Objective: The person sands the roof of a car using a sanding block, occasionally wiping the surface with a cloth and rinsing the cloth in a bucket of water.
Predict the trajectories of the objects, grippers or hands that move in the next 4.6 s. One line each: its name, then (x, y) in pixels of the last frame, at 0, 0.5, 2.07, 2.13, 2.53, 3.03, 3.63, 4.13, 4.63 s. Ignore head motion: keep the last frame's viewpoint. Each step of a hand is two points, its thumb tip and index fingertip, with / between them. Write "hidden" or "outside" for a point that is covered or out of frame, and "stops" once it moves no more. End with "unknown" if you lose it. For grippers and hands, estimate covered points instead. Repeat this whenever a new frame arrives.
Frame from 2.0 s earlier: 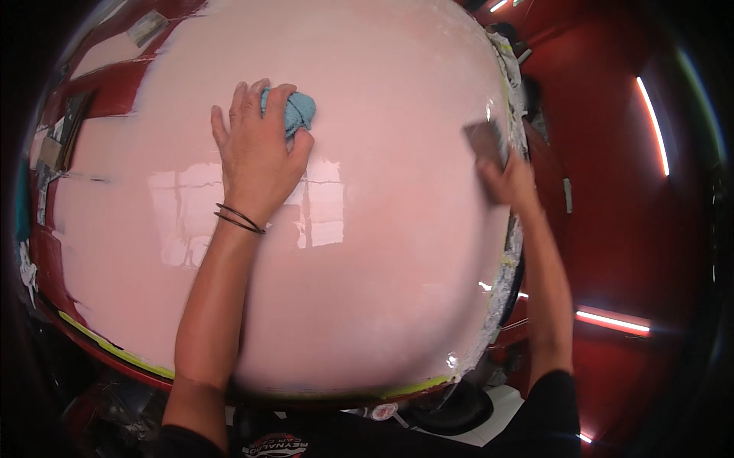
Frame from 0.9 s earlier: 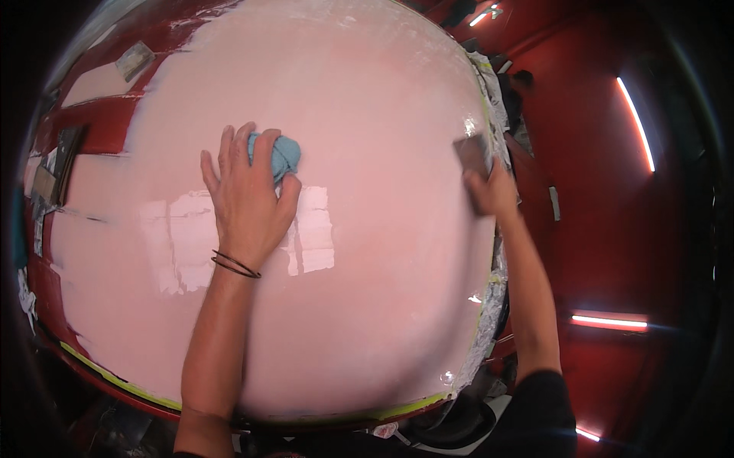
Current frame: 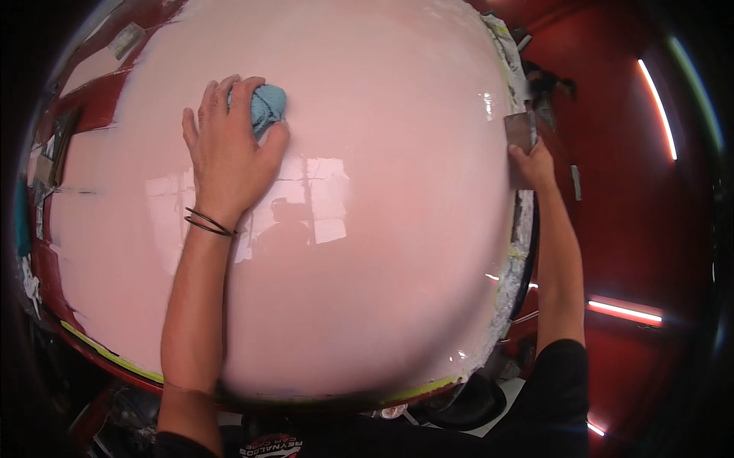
gray-brown sanding block: (521, 147) (501, 231) (497, 172) (487, 182) (498, 117) (472, 161) (451, 207) (467, 125) (477, 71)
right hand: (511, 147)/(530, 138) (490, 237)/(520, 227) (496, 162)/(518, 149) (479, 191)/(505, 171) (489, 123)/(513, 106) (465, 164)/(491, 140) (448, 206)/(482, 176) (463, 133)/(489, 109) (461, 75)/(482, 62)

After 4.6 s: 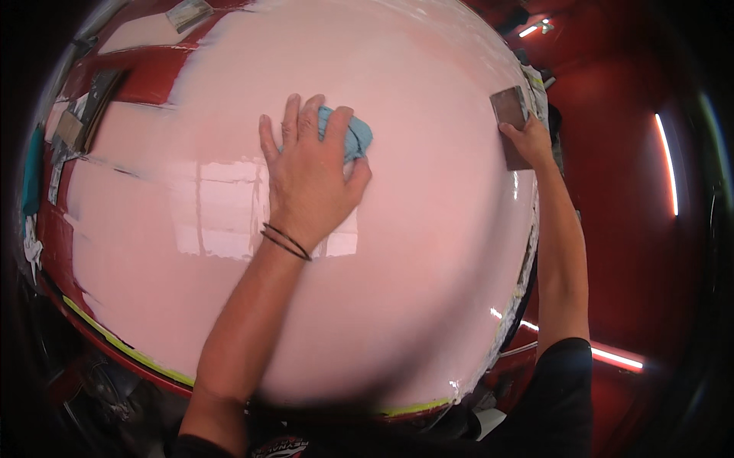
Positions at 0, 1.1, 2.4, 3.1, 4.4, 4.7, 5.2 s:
blue cloth: (344, 133) (331, 134) (328, 133) (339, 132) stops
gray-brown sanding block: (513, 126) (461, 267) (449, 319) (449, 316) (489, 220) (488, 238) (466, 282)
left hand: (350, 157)/(343, 112) (343, 158)/(333, 113) (335, 154)/(327, 110) (346, 158)/(334, 111) (360, 158)/(343, 112) (355, 163)/(340, 119) (354, 160)/(342, 113)
right hand: (499, 128)/(517, 118) (460, 275)/(480, 252) (444, 322)/(468, 300) (444, 321)/(462, 301) (483, 230)/(510, 212) (480, 247)/(507, 229) (461, 289)/(482, 270)

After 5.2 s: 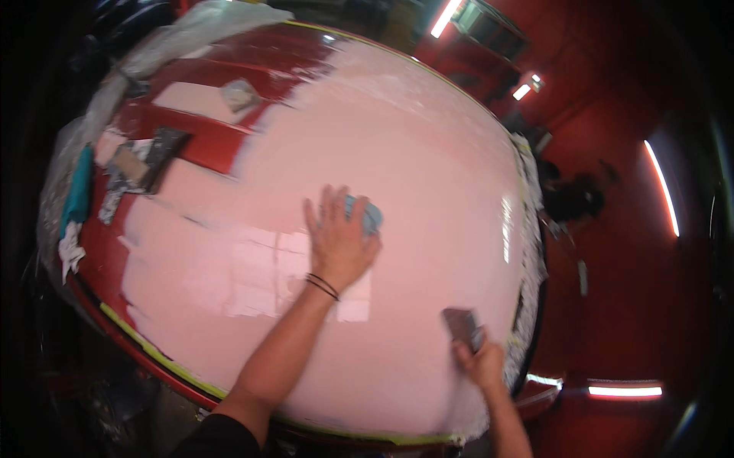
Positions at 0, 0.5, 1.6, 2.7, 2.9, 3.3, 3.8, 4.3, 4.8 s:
gray-brown sanding block: (463, 333) (524, 235) (464, 287) (453, 288) (355, 391) (489, 210) (475, 267) (468, 312) (516, 239)
right hand: (459, 339)/(478, 323) (514, 240)/(535, 229) (462, 297)/(486, 277) (443, 298)/(470, 279) (369, 394)/(372, 378) (477, 214)/(497, 201) (469, 276)/(493, 261) (466, 314)/(487, 296) (507, 241)/(521, 231)

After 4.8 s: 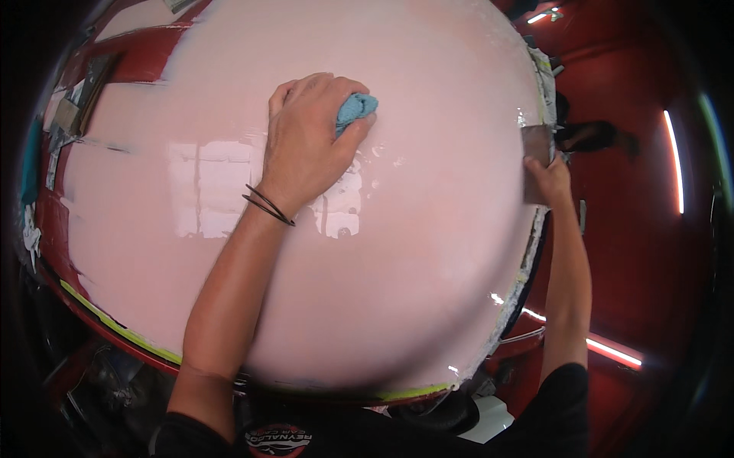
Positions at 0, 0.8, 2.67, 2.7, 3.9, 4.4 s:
blue cloth: (354, 111) (351, 117) (322, 123) (330, 123) (336, 118) (324, 119)
gray-brown sanding block: (537, 161) (522, 177) (490, 220) (503, 202) (504, 271) (489, 277)
left hand: (362, 117)/(359, 99) (358, 123)/(359, 99) (326, 143)/(326, 91) (329, 143)/(329, 90) (339, 136)/(337, 85) (329, 136)/(328, 84)
right hand: (526, 161)/(541, 153) (515, 180)/(537, 170) (482, 241)/(500, 221) (494, 220)/(510, 202) (502, 277)/(513, 271) (487, 283)/(508, 271)

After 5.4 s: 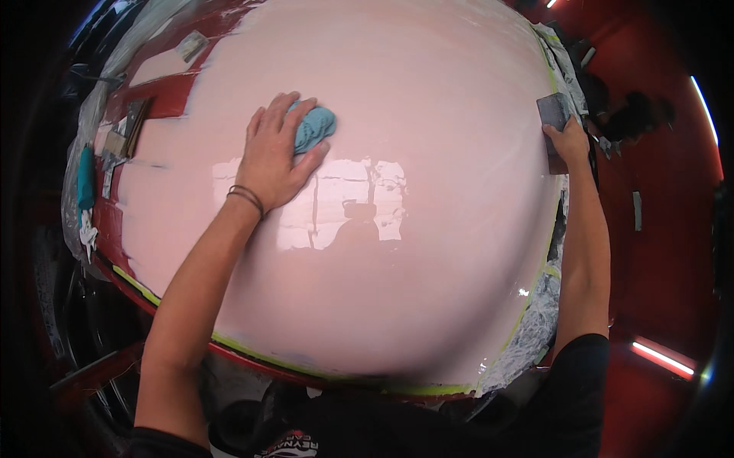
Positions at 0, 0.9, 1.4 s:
gray-brown sanding block: (555, 131) (519, 136) (549, 112)
right hand: (548, 129)/(567, 121) (517, 141)/(537, 121) (540, 114)/(560, 104)

